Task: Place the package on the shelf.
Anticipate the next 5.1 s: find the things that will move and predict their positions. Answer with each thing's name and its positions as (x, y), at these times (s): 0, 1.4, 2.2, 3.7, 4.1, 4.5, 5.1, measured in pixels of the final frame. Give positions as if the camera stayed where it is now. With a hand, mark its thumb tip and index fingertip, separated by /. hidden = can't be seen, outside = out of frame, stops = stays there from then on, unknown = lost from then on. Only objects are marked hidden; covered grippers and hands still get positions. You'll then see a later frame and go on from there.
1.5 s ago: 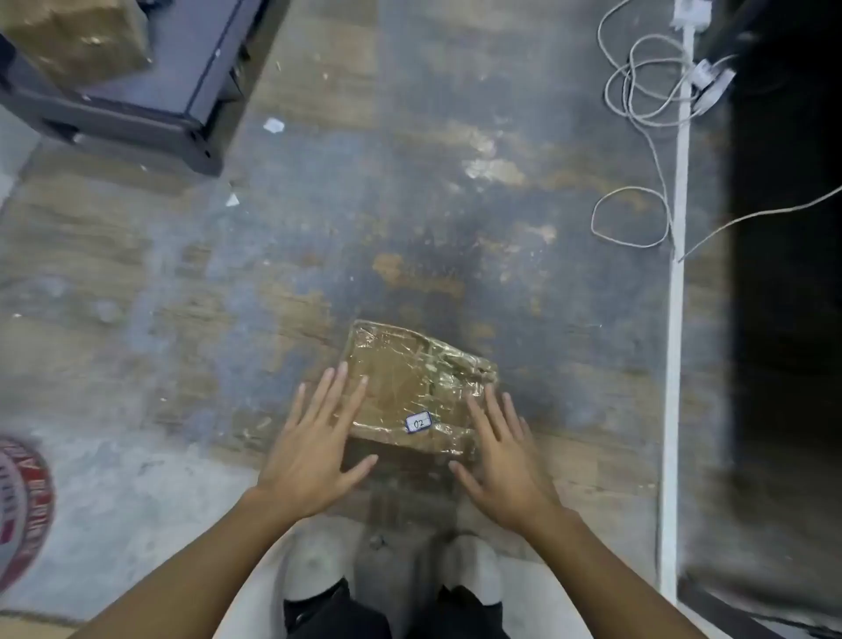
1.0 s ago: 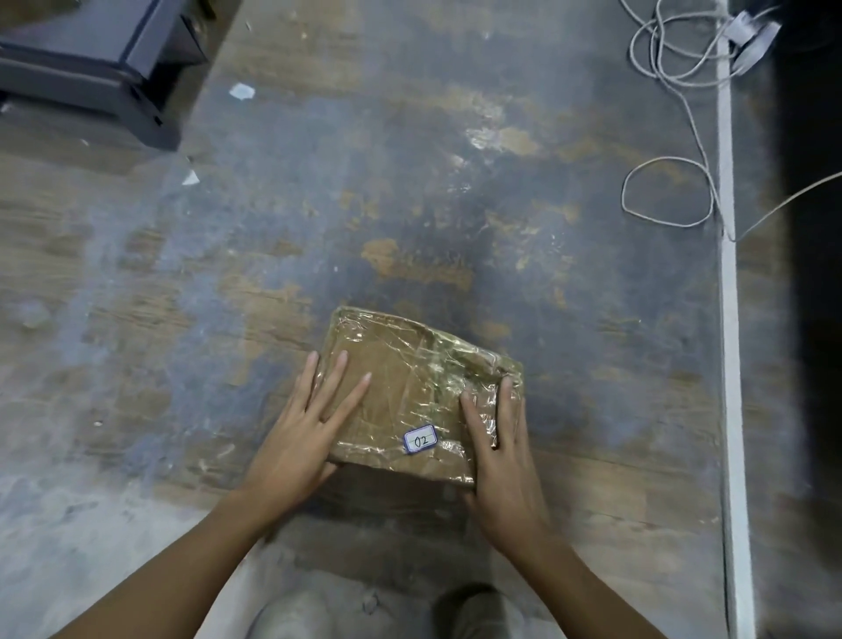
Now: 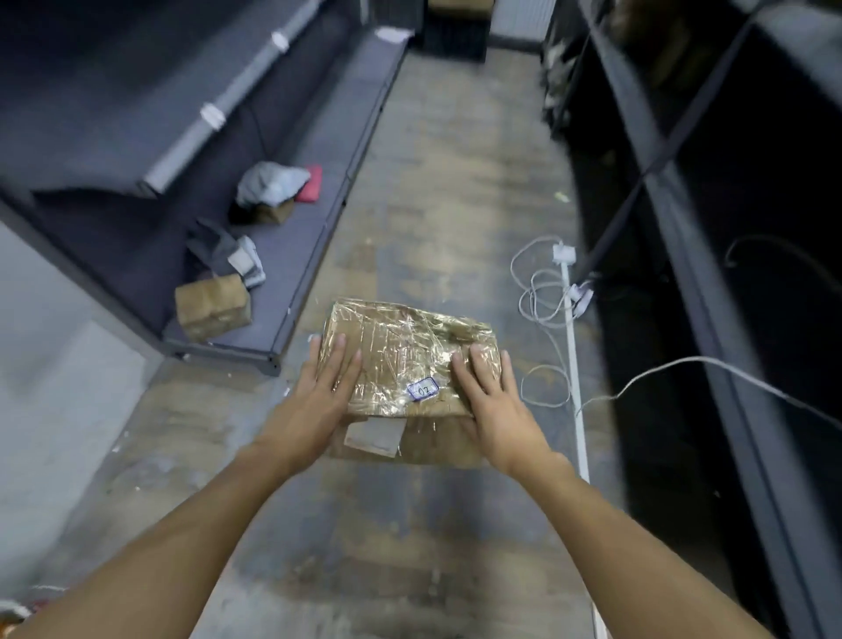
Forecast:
tape-wrapped brown cardboard parcel: (409, 379) outside outside outside outside outside outside
left hand: (314, 435)/(350, 353) outside outside outside outside outside outside
right hand: (472, 411)/(461, 347) outside outside outside outside outside outside

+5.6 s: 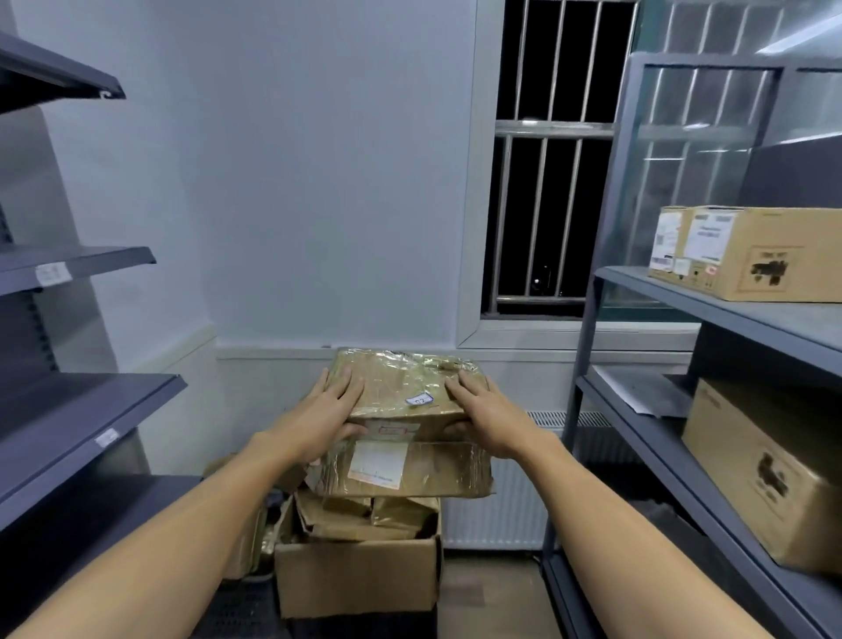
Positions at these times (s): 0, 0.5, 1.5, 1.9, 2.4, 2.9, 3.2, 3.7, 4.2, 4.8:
tape-wrapped brown cardboard parcel: (403, 423) (393, 389) (104, 434) outside outside outside outside hidden hidden hidden
left hand: (367, 423)/(360, 370) (366, 390)/(357, 351) (36, 467)/outside outside outside unknown
right hand: (446, 426)/(445, 375) (430, 391)/(427, 355) (149, 422)/(125, 379) (40, 518)/outside outside outside outside outside unknown

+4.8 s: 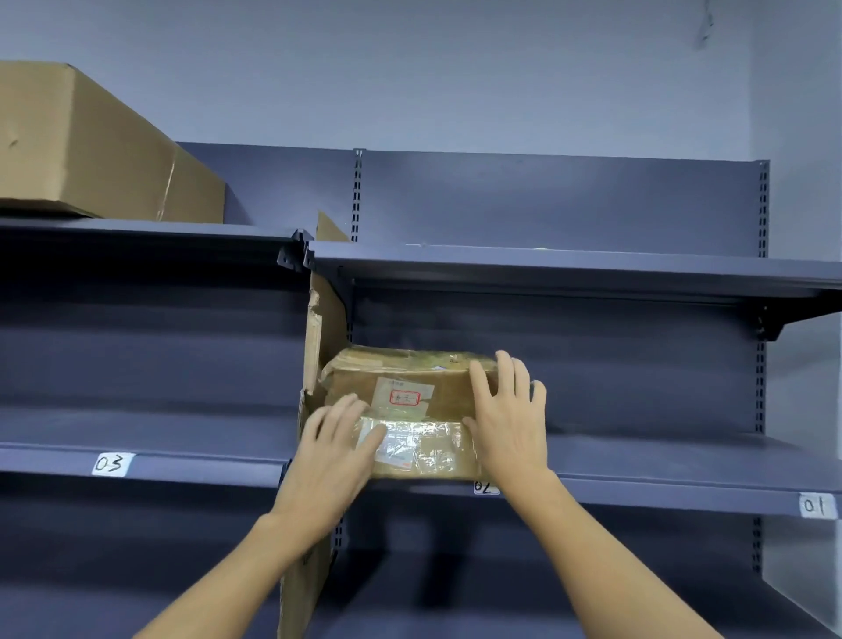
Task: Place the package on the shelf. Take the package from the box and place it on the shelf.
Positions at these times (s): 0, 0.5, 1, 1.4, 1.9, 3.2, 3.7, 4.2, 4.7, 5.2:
tape-wrapped brown cardboard parcel: (409, 415) (415, 411) (402, 396) (403, 390) (402, 388) (470, 426) hidden hidden hidden hidden
left hand: (351, 463)/(371, 427) (381, 475)/(376, 438) (387, 446)/(373, 407) (393, 439)/(377, 404) (395, 434)/(378, 403) outside unknown
right hand: (477, 449)/(487, 382) (445, 470)/(456, 437) (413, 454)/(433, 415) (409, 441)/(429, 411) (407, 437)/(428, 408) outside unknown

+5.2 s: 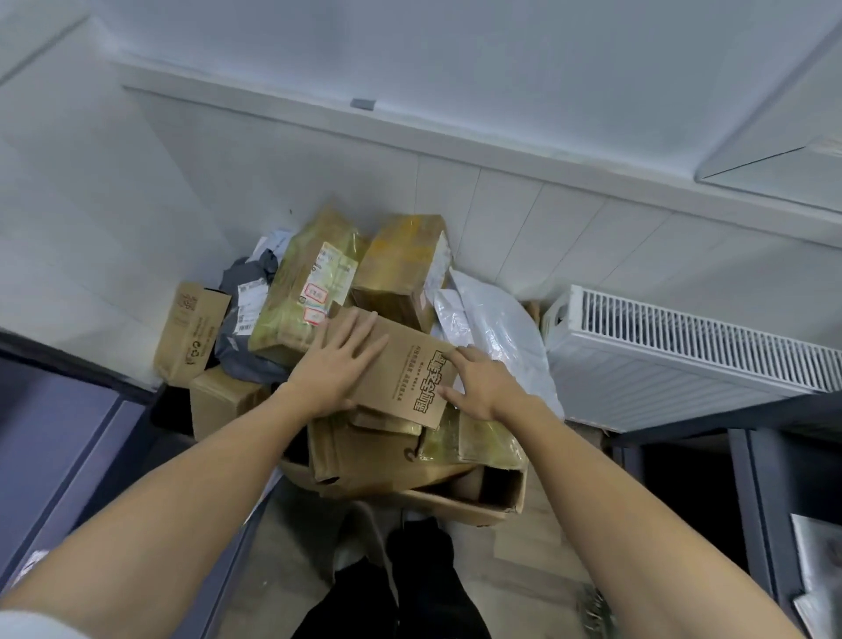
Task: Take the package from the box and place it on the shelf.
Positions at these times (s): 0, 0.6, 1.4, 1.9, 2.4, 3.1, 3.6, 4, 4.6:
small flat printed cardboard box: (392, 369) (393, 362) (370, 351) (371, 396) (379, 400) (371, 397) stops
white plastic mailer bag: (508, 337) (508, 337) (507, 341) (503, 336) (515, 311) (489, 372) (482, 362) (479, 364) (499, 373)
left hand: (356, 402)/(383, 328) (353, 395)/(384, 333) (335, 368)/(317, 329) (340, 411)/(321, 381) (347, 405)/(334, 396) (337, 395)/(326, 395) (350, 404)/(330, 358) (363, 419)/(352, 367) (363, 434)/(347, 363)
right hand: (437, 386)/(443, 348) (476, 378)/(479, 358) (484, 385)/(486, 368) (506, 393)/(523, 376) (546, 350)/(545, 350) (523, 419)/(542, 416) (522, 384)/(552, 373) (483, 403)/(521, 361) (513, 415)/(542, 364)

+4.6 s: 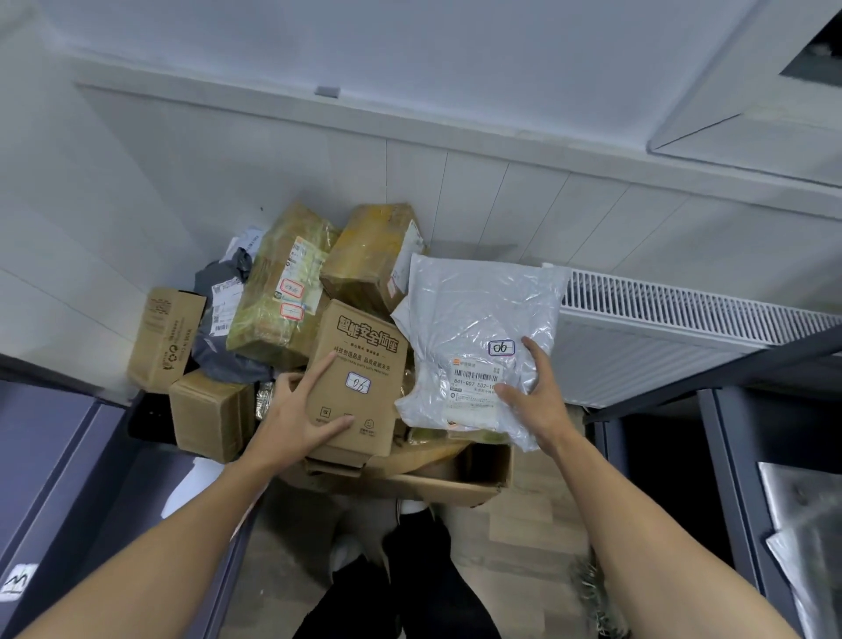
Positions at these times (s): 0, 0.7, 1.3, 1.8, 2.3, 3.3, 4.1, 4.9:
small flat printed cardboard box: (355, 383) (278, 309) (188, 359) outside hidden hidden hidden hidden
white plastic mailer bag: (479, 349) (466, 286) (418, 264) (272, 462) outside hidden hidden hidden
left hand: (352, 416)/(331, 348) (281, 347)/(222, 249) (198, 397)/(54, 296) outside unknown
right hand: (495, 387)/(519, 336) (496, 336)/(524, 267) (472, 315)/(490, 230) (359, 495)/(332, 400) outside unknown

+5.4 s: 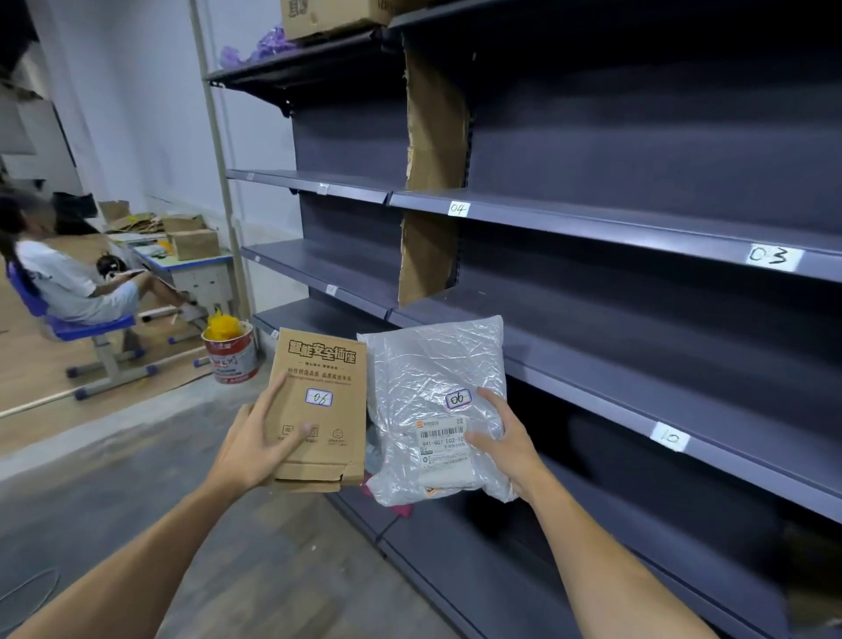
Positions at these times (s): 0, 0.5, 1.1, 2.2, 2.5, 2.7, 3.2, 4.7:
small flat printed cardboard box: (316, 408) (271, 356) (219, 296) (221, 165) (228, 163) (233, 157) (239, 159) (270, 162)
white plastic mailer bag: (437, 411) (369, 363) (301, 306) (278, 160) (283, 159) (283, 160) (284, 164) (291, 170)
left hand: (314, 422)/(282, 368) (264, 364)/(248, 327) (208, 299)/(206, 272) (217, 169)/(206, 146) (223, 175)/(222, 149) (225, 175)/(231, 146) (224, 158)/(245, 154) (264, 165)/(267, 157)
right hand: (466, 436)/(475, 390) (389, 381)/(399, 345) (315, 325)/(328, 298) (289, 167)/(295, 143) (288, 162)/(302, 144) (284, 160)/(302, 146) (283, 157)/(300, 147) (295, 161)/(300, 165)

